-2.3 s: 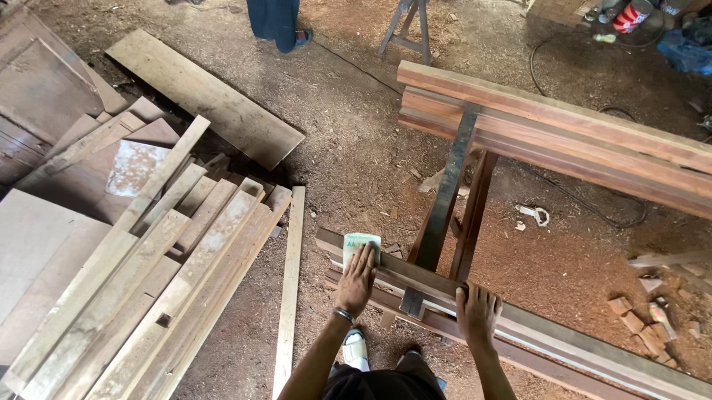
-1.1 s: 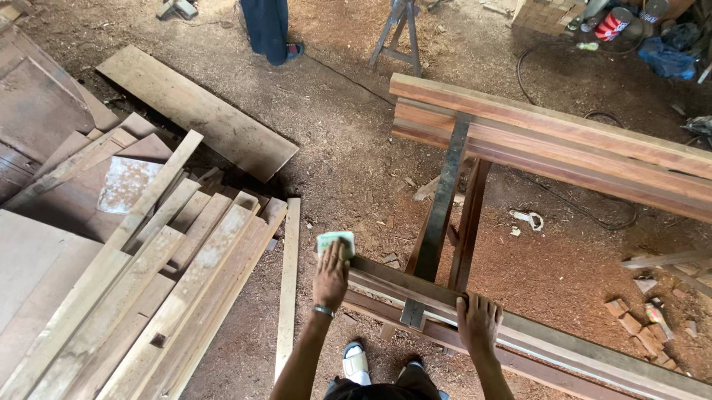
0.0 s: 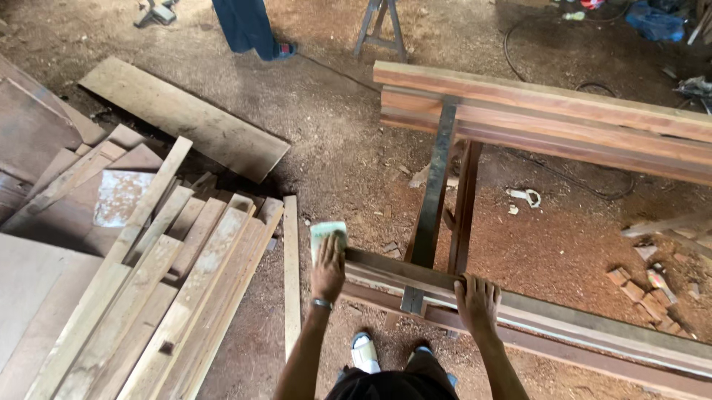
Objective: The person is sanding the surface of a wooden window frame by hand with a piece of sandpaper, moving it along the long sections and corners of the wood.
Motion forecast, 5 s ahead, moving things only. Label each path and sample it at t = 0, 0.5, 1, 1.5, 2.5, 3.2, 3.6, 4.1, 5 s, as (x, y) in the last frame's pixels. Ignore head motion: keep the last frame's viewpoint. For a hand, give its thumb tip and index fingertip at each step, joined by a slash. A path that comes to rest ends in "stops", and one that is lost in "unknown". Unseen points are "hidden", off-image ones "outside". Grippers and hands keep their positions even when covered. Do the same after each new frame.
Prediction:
folded pale green sandpaper: (327, 237) (307, 233) (306, 226) (320, 245) (308, 229) (309, 234) (311, 234) (344, 239) (354, 248)
left hand: (340, 252)/(337, 235) (324, 244)/(313, 229) (318, 238)/(302, 225) (340, 263)/(322, 249) (314, 233)/(317, 243) (324, 239)/(316, 229) (323, 247)/(319, 238) (359, 262)/(351, 238) (377, 267)/(367, 242)

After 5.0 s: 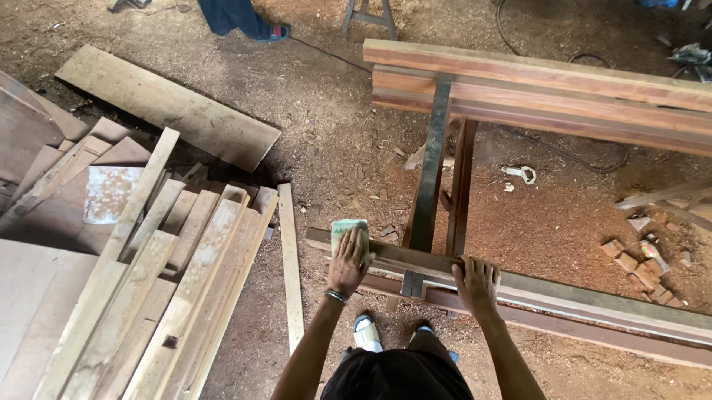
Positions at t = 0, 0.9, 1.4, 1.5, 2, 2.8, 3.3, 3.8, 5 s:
folded pale green sandpaper: (348, 234) (395, 249) (409, 250) (415, 248) (416, 248) (409, 254) (427, 249) (429, 259) (435, 251)
left hand: (373, 252)/(361, 227) (413, 275)/(413, 252) (424, 274)/(428, 255) (433, 267)/(433, 245) (436, 270)/(435, 247) (425, 271)/(427, 249) (449, 265)/(441, 244) (456, 269)/(445, 247) (454, 269)/(454, 247)
right hand: (454, 267)/(462, 256) (449, 264)/(458, 255) (453, 265)/(462, 255) (452, 265)/(460, 257) (448, 264)/(457, 255) (546, 285)/(557, 275) (533, 286)/(548, 270) (582, 276)/(583, 278) (562, 262)/(569, 273)

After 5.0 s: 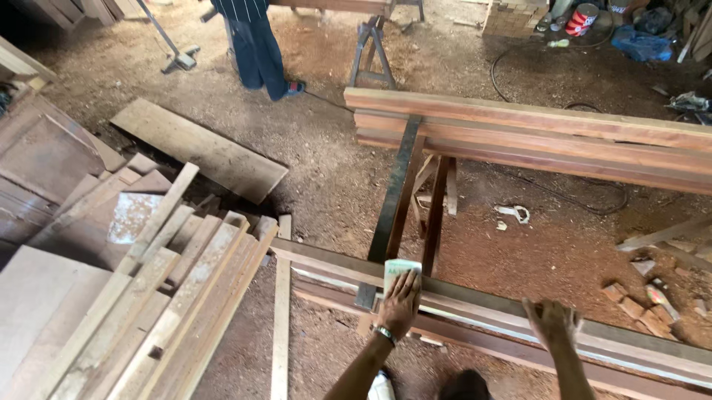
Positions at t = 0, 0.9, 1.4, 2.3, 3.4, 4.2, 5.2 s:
folded pale green sandpaper: (402, 274) (423, 285) (450, 294) (463, 302) (474, 303) (487, 308) (487, 304)
left hand: (417, 291)/(420, 272) (445, 306)/(443, 285) (458, 316)/(473, 297) (484, 325)/(485, 305) (493, 325)/(492, 301) (505, 336)/(504, 308) (495, 332)/(503, 310)
right hand: (520, 294)/(534, 309) (511, 305)/(529, 309) (516, 307)/(525, 309) (511, 316)/(518, 318) (514, 313)/(517, 315) (629, 350)/(639, 336) (624, 351)/(634, 342)

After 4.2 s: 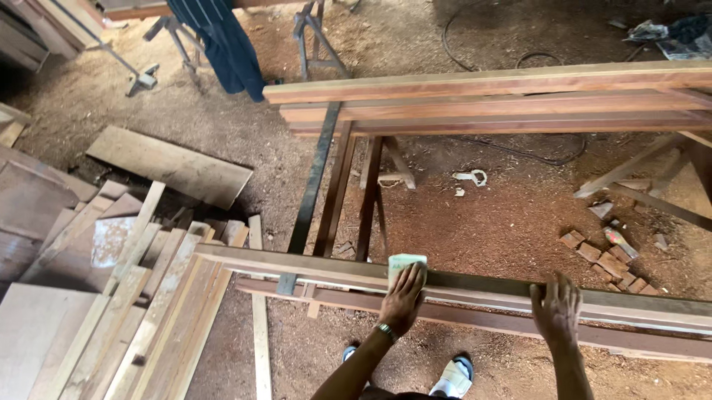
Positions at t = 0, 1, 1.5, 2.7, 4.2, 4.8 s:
folded pale green sandpaper: (406, 268) (407, 264) (412, 265) (455, 269) (504, 272) (526, 281)
left hand: (424, 291)/(421, 265) (417, 288)/(421, 267) (427, 284)/(428, 263) (465, 291)/(474, 268) (527, 297)/(523, 271) (551, 304)/(548, 278)
right hand: (533, 282)/(543, 268) (528, 284)/(539, 274) (510, 282)/(535, 267) (548, 281)/(549, 265) (574, 287)/(593, 270) (568, 295)/(572, 279)

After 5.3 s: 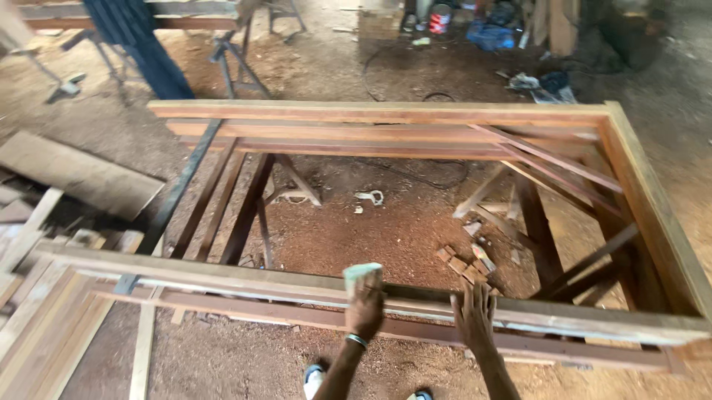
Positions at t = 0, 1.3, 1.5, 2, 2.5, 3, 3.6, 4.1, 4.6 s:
folded pale green sandpaper: (363, 277) (387, 282) (390, 270) (414, 281) (420, 283) (431, 286) (416, 283) (468, 292) (502, 297)
left hand: (377, 293)/(377, 271) (395, 306)/(404, 283) (409, 291)/(408, 268) (429, 303)/(430, 280) (437, 304)/(437, 281) (446, 307)/(447, 284) (429, 304)/(431, 280) (473, 317)/(484, 292) (515, 324)/(517, 299)
right hand: (451, 295)/(463, 274) (451, 296)/(472, 286) (445, 295)/(466, 281) (532, 298)/(541, 283) (538, 301)/(542, 297) (541, 297)/(543, 294) (538, 297)/(545, 296) (541, 305)/(546, 296) (598, 313)/(602, 296)

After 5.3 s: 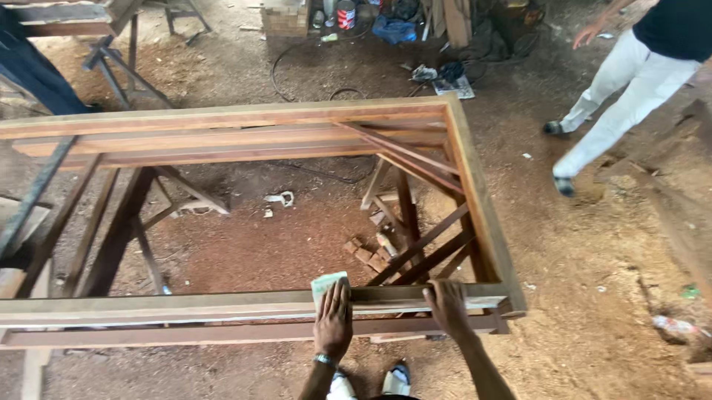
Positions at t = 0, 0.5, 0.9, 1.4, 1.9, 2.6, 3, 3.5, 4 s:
folded pale green sandpaper: (329, 287) (339, 294) (374, 291) (357, 287) (374, 282) (422, 293) (361, 286) (352, 288) (386, 289)
left hand: (347, 305)/(344, 282) (353, 316)/(354, 292) (392, 312)/(388, 288) (376, 300)/(373, 277) (384, 304)/(388, 281) (430, 318)/(438, 291) (377, 301)/(378, 277) (374, 299)/(368, 279) (399, 308)/(403, 283)
right hand: (424, 290)/(430, 278) (421, 290)/(427, 282) (413, 297)/(418, 288) (411, 299)/(417, 282) (471, 280)/(484, 260) (471, 283)/(481, 266) stops

